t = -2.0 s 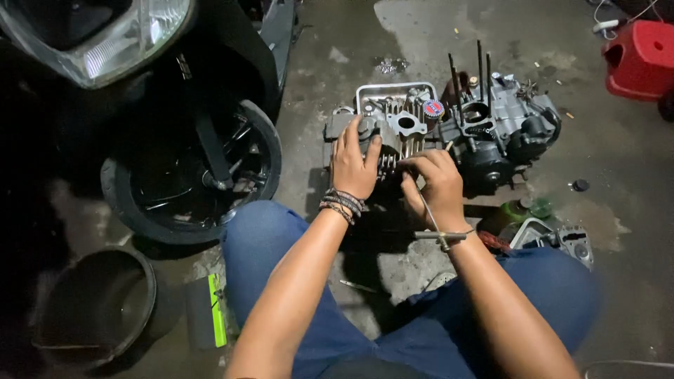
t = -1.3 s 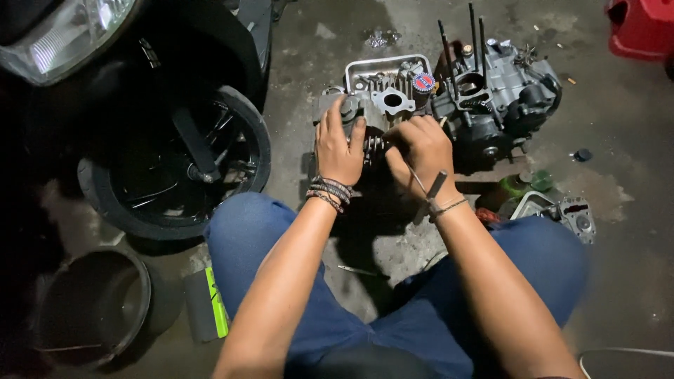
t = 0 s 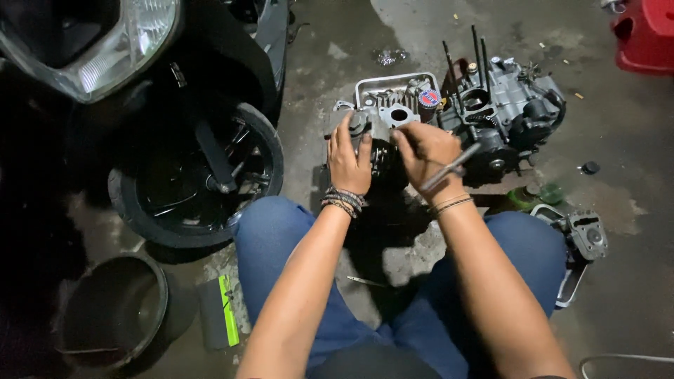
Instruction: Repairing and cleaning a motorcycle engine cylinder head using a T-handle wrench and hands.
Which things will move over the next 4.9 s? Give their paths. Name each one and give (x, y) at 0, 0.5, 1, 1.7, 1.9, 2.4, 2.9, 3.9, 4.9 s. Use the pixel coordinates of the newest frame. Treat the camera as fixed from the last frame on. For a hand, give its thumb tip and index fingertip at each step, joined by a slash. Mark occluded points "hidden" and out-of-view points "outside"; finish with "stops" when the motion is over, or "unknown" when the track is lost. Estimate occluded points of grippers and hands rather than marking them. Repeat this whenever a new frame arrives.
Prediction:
T-handle wrench: (439, 164) (430, 157) (437, 154) (445, 154) (447, 174) (456, 176) (427, 178) (411, 190) (425, 196)
left hand: (367, 134)/(352, 110) (365, 131)/(349, 109) (367, 130)/(352, 109) (368, 126)/(364, 106) (368, 127)/(363, 108) (374, 132)/(363, 110) (374, 130)/(363, 109) (374, 130)/(362, 107) (387, 146)/(361, 108)
right hand: (398, 134)/(396, 134) (394, 132)/(395, 132) (403, 126)/(400, 128) (403, 129)/(396, 135) (418, 128)/(410, 123) (421, 137)/(421, 139) (401, 150)/(406, 149) (401, 148)/(412, 149) (404, 153)/(411, 151)

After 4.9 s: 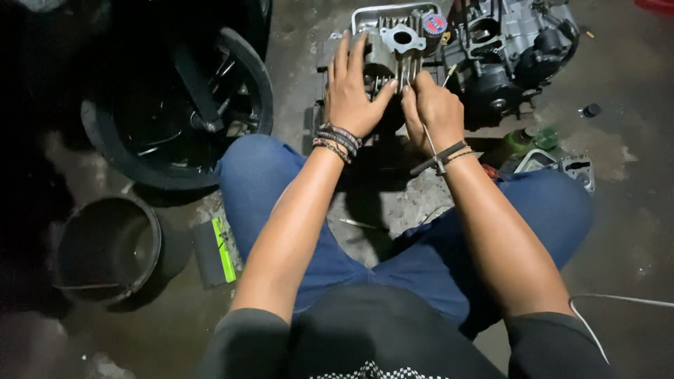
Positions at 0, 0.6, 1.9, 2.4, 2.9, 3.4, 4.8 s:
T-handle wrench: (429, 141) (444, 132) (412, 133) (412, 133) (415, 131) (427, 132) (428, 125)

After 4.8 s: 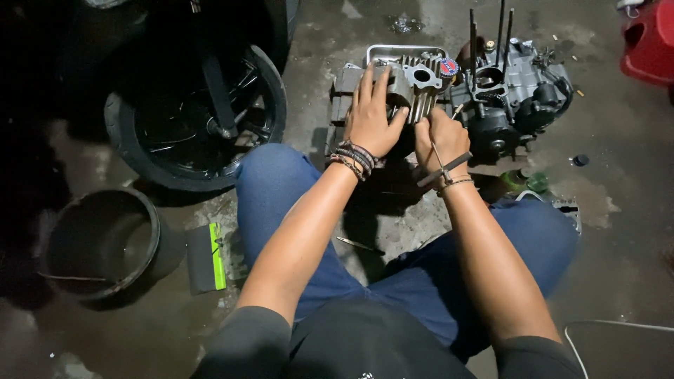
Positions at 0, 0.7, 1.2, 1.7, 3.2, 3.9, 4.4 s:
T-handle wrench: (437, 156) (467, 161) (431, 151) (480, 172) (430, 173) (412, 173) (433, 174)
left hand: (402, 110)/(386, 65) (400, 114)/(385, 69) (400, 114)/(384, 72) (395, 119)/(386, 71) (386, 117)/(376, 71) (386, 114)/(376, 69) (392, 127)/(388, 60)
right hand: (424, 122)/(430, 128) (438, 125)/(439, 135) (425, 112)/(432, 132) (437, 143)/(445, 163) (414, 125)/(422, 123) (408, 129)/(418, 125) (413, 139)/(423, 142)

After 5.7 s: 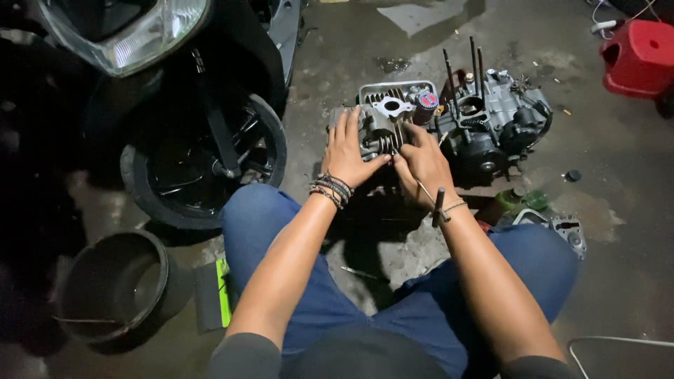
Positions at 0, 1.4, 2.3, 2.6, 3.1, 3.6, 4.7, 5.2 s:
T-handle wrench: (424, 191) (426, 187) (428, 187) (426, 187) (432, 186) (407, 198) (407, 193) (427, 189)

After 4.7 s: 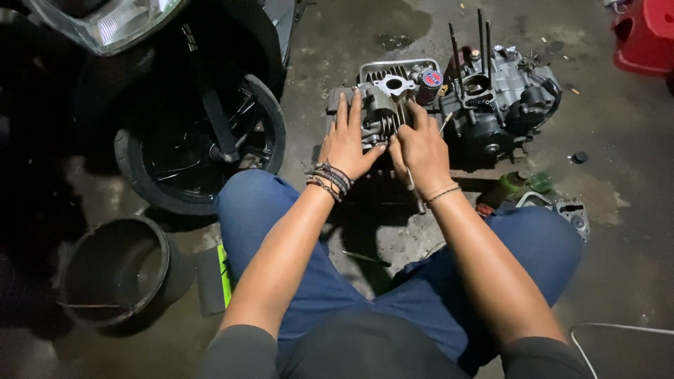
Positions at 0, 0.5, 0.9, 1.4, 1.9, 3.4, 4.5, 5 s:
T-handle wrench: (410, 177) (431, 173) (449, 168) (429, 173) (426, 169) (414, 170) (404, 173) (428, 172)
right hand: (392, 140)/(404, 143) (397, 143)/(405, 149) (404, 135)/(410, 146) (395, 126)/(403, 138) (392, 125)/(402, 136) (390, 134)/(398, 139) (387, 133)/(397, 138) (392, 137)/(401, 143)

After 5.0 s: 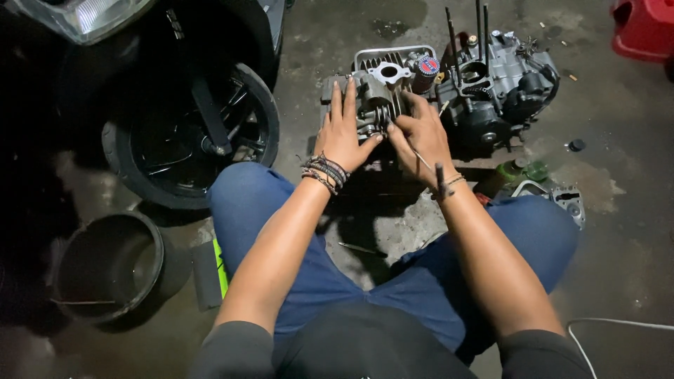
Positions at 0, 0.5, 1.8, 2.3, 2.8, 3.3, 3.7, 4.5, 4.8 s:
T-handle wrench: (425, 164) (422, 171) (413, 178) (428, 171) (425, 167) (428, 167) (419, 146) (435, 134) (439, 133)
right hand: (388, 129)/(398, 135) (388, 133)/(397, 141) (391, 140)/(401, 143) (395, 140)/(404, 147) (400, 136)/(406, 138) (403, 128)/(410, 133) (397, 111)/(404, 118) (411, 95)/(413, 111) (409, 96)/(413, 112)

